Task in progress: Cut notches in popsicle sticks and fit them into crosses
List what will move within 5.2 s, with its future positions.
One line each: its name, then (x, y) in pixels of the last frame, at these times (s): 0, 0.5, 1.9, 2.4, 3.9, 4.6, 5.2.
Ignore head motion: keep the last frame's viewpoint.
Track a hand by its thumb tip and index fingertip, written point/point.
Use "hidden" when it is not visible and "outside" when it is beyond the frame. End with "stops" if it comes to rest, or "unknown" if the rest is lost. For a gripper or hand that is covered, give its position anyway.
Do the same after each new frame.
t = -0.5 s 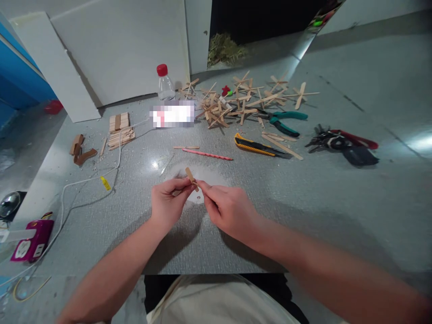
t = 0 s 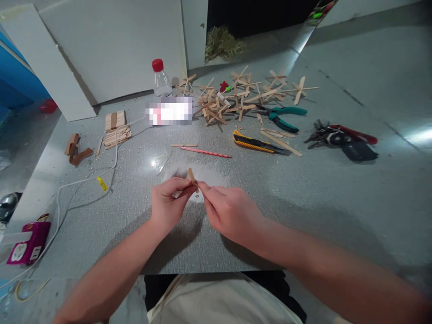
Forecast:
flat wooden popsicle stick: (193, 180) (195, 180) (190, 184) (194, 184) (184, 191) stops
flat wooden popsicle stick: hidden hidden (223, 180) (221, 199) (216, 219) (219, 214) (219, 210)
left hand: (197, 187)/(194, 187) (198, 187)/(197, 185) (185, 196)/(195, 202) (174, 182)/(175, 180) (188, 197)/(185, 198) (186, 197)/(187, 200) (182, 196)/(184, 201)
right hand: (207, 196)/(194, 185) (206, 192)/(199, 195) (206, 185)/(206, 189) (205, 192)/(202, 192) (202, 206)/(193, 201) (199, 203)/(193, 201) (197, 202)/(194, 200)

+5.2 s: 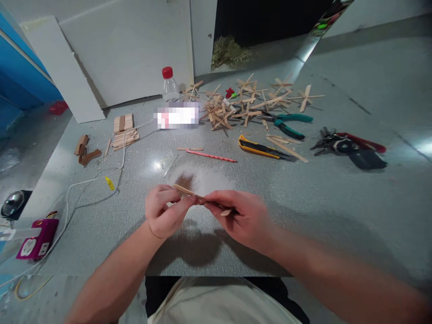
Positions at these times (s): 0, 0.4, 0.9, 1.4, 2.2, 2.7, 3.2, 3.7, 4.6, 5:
flat wooden popsicle stick: (227, 212) (233, 208) (224, 214) (232, 209) (228, 208) (225, 208) (225, 202) (225, 203) (219, 201) (214, 196)
left hand: (191, 197)/(192, 202) (190, 197)/(180, 209) (191, 196)/(189, 206) (167, 171)/(172, 172) (176, 182)/(186, 187) (191, 191)/(193, 192) (188, 189)/(196, 186) (191, 195)/(197, 185) (188, 195)/(196, 192) (188, 197)/(197, 192)
right hand: (205, 204)/(202, 202) (210, 203)/(205, 202) (213, 203)/(203, 201) (216, 197)/(206, 197) (216, 199)/(202, 198) (215, 197)/(200, 194) (218, 193)/(199, 191) (215, 193)/(198, 191) (212, 194)/(196, 192) (210, 193)/(195, 193)

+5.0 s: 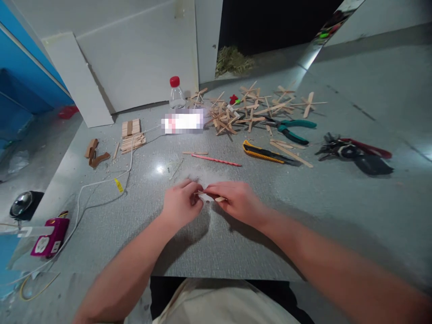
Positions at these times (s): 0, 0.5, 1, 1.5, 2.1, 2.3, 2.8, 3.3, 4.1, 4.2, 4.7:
flat wooden popsicle stick: (200, 192) (196, 181) (197, 181) (192, 184) hidden hidden hidden hidden hidden hidden hidden
flat wooden popsicle stick: (221, 199) (228, 169) (227, 165) (221, 162) (219, 161) (220, 161) (220, 162) (220, 163) (221, 165) (222, 165) (227, 174)
thin wooden stick: (196, 153) (196, 153) (196, 153) (199, 157) (204, 161) (210, 163) (213, 170) (214, 168) (213, 170) (213, 170) hidden
left hand: (195, 199)/(203, 194) (196, 186)/(195, 178) (197, 182)/(195, 174) (192, 155)/(187, 148) (202, 173)/(197, 166) (211, 175)/(207, 170) (214, 179)/(209, 175) (214, 178)/(209, 175) (214, 176)/(212, 174) (214, 176)/(212, 174) (205, 180)/(211, 165)
right hand: (216, 196)/(202, 195) (217, 176)/(209, 170) (234, 157)/(216, 162) (216, 159)/(210, 155) (217, 160)/(213, 156) unknown

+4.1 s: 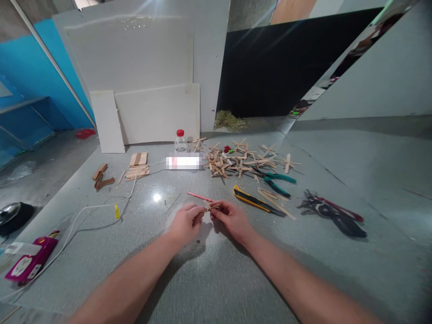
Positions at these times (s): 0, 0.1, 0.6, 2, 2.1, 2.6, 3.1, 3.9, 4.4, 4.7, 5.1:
flat wooden popsicle stick: (215, 205) (216, 205) (219, 216) (209, 208) (209, 208) (210, 209) (211, 212) (212, 217) (212, 214) (213, 215) (211, 211)
thin wooden stick: (207, 209) (207, 209) hidden (206, 213) (206, 213) (206, 213) (208, 214) (212, 219) (208, 218) (209, 218) (206, 214)
left hand: (208, 215)/(206, 213) (207, 215)/(206, 213) (199, 217)/(206, 204) (206, 214)/(208, 213) (206, 215)/(208, 213) (206, 214)/(207, 213) (207, 215)/(209, 216) (206, 223)/(211, 222) (212, 224)/(210, 218) (212, 223)/(212, 219) (206, 217)/(204, 206)
right hand: (209, 209)/(207, 207) (209, 209)/(207, 208) (214, 215)/(208, 212) (216, 216)/(210, 215) (216, 216)/(209, 214) (216, 216)/(208, 214) (218, 218)/(208, 214) (222, 224)/(211, 217) (221, 225)/(212, 217) (220, 226)/(211, 218) (219, 219)/(211, 215)

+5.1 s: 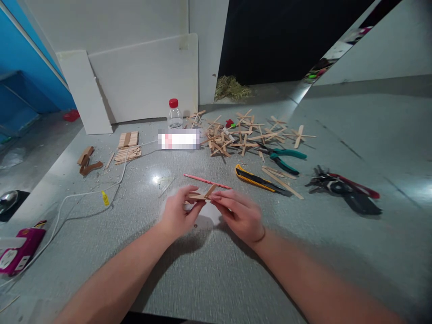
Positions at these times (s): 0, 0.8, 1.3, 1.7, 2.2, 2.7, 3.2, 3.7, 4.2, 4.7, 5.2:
flat wooden popsicle stick: hidden hidden hidden hidden hidden hidden hidden (185, 202) (188, 207) (197, 193) (196, 193)
flat wooden popsicle stick: (207, 195) (208, 200) (210, 199) (214, 202) (216, 203) (216, 205) (205, 200) (189, 176) (177, 174) (189, 178) (192, 180)
thin wooden stick: (202, 200) hidden hidden (206, 206) (210, 208) (210, 204) (204, 200) (186, 179) (177, 174) (188, 181) (190, 184)
left hand: (202, 202)/(200, 190) (200, 202)/(202, 201) (200, 204)/(203, 203) (202, 205)/(205, 208) (205, 209)/(208, 212) (205, 210)/(208, 213) (201, 204)/(206, 209) (182, 180)/(183, 180) (173, 173)/(176, 171) (186, 179)/(190, 180) (191, 185)/(191, 179)
right hand: (217, 203)/(208, 199) (213, 198)/(206, 195) (213, 198)/(205, 195) (215, 199)/(206, 195) (215, 201)/(205, 195) (213, 201)/(205, 193) (216, 196)/(209, 197) (208, 198)/(202, 192) (202, 204)/(201, 207) (205, 197)/(207, 196) (205, 198)/(203, 195)

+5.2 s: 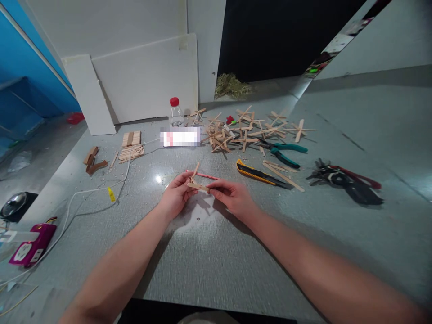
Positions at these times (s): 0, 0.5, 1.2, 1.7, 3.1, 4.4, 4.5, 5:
flat wooden popsicle stick: (194, 176) (195, 178) (195, 179) (199, 181) (202, 184) (198, 192) stops
thin wooden stick: (192, 179) (195, 181) (196, 184) (199, 185) (202, 190) (199, 198) stops
left hand: (193, 180)/(193, 174) (192, 177)/(195, 178) (192, 178)/(195, 178) (188, 173)/(198, 182) (200, 189)/(204, 186) (197, 202)/(202, 173) (197, 203)/(203, 173) (200, 201)/(205, 178)

